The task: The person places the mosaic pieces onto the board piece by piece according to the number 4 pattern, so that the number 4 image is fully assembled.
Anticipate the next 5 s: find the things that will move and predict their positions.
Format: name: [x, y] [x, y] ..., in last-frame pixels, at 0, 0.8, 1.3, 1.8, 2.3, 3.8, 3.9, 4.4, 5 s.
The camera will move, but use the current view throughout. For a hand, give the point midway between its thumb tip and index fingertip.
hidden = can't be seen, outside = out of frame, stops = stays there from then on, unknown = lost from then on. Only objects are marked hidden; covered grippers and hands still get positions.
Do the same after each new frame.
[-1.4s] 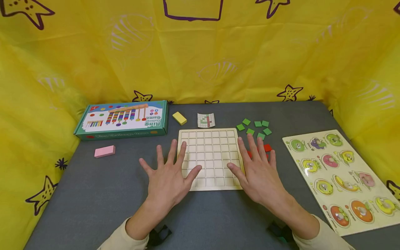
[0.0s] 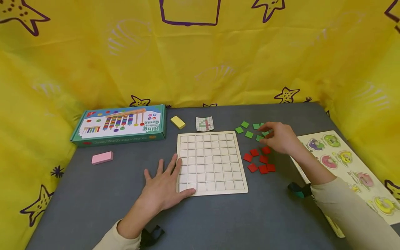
green square mosaic tile: [265, 133] [265, 133] [266, 133] [258, 132] [240, 132] [214, 136] stops
right hand: [258, 136] [264, 135] [266, 134] [259, 132] [240, 132] [213, 137] stops

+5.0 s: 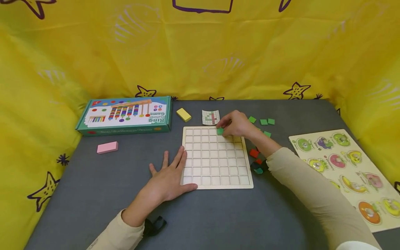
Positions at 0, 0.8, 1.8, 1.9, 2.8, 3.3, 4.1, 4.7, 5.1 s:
green square mosaic tile: [271, 121] [271, 121] [271, 121] [271, 121] [271, 121] [272, 120] [254, 121] [236, 125] [227, 130]
right hand: [219, 132] [237, 117] [272, 119] [272, 120] [271, 121] [272, 120] [253, 121] [235, 126] [226, 131]

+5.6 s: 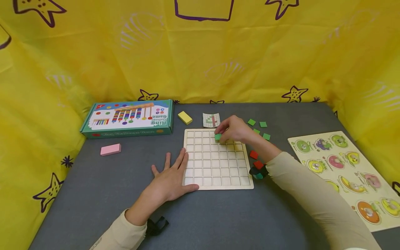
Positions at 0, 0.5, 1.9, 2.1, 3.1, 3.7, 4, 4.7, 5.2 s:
right hand: [217, 139] [214, 141] [215, 137] [220, 133] [247, 119] [251, 121] stops

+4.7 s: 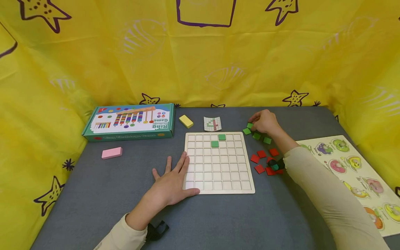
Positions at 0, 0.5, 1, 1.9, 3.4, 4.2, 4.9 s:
green square mosaic tile: [250, 126] [249, 125] [245, 127] [228, 135] [208, 149] stops
right hand: [250, 125] [249, 125] [244, 127] [227, 137] [207, 152] stops

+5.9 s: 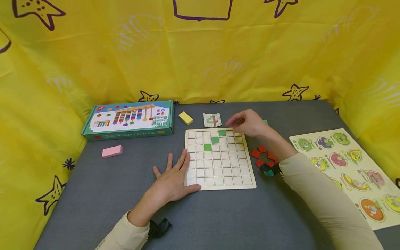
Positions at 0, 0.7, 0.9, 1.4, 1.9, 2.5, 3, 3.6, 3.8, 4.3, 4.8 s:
green square mosaic tile: [246, 126] [246, 126] [247, 127] [246, 127] [246, 126] [243, 127] [237, 132] [225, 141] [220, 143] [209, 151] [202, 154]
right hand: [230, 128] [245, 126] [246, 127] [245, 127] [244, 126] [241, 127] [235, 132] [223, 143] [218, 146] [207, 154] [201, 156]

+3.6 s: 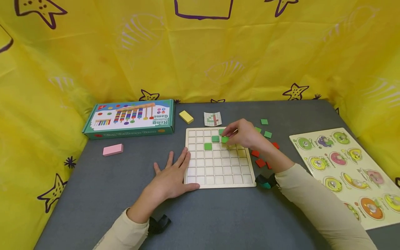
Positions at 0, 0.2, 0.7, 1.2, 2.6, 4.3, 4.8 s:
green square mosaic tile: [225, 140] [220, 142] [209, 149] [203, 152] stops
right hand: [223, 142] [218, 144] [208, 152] [201, 155] [200, 155] [239, 125] [252, 123]

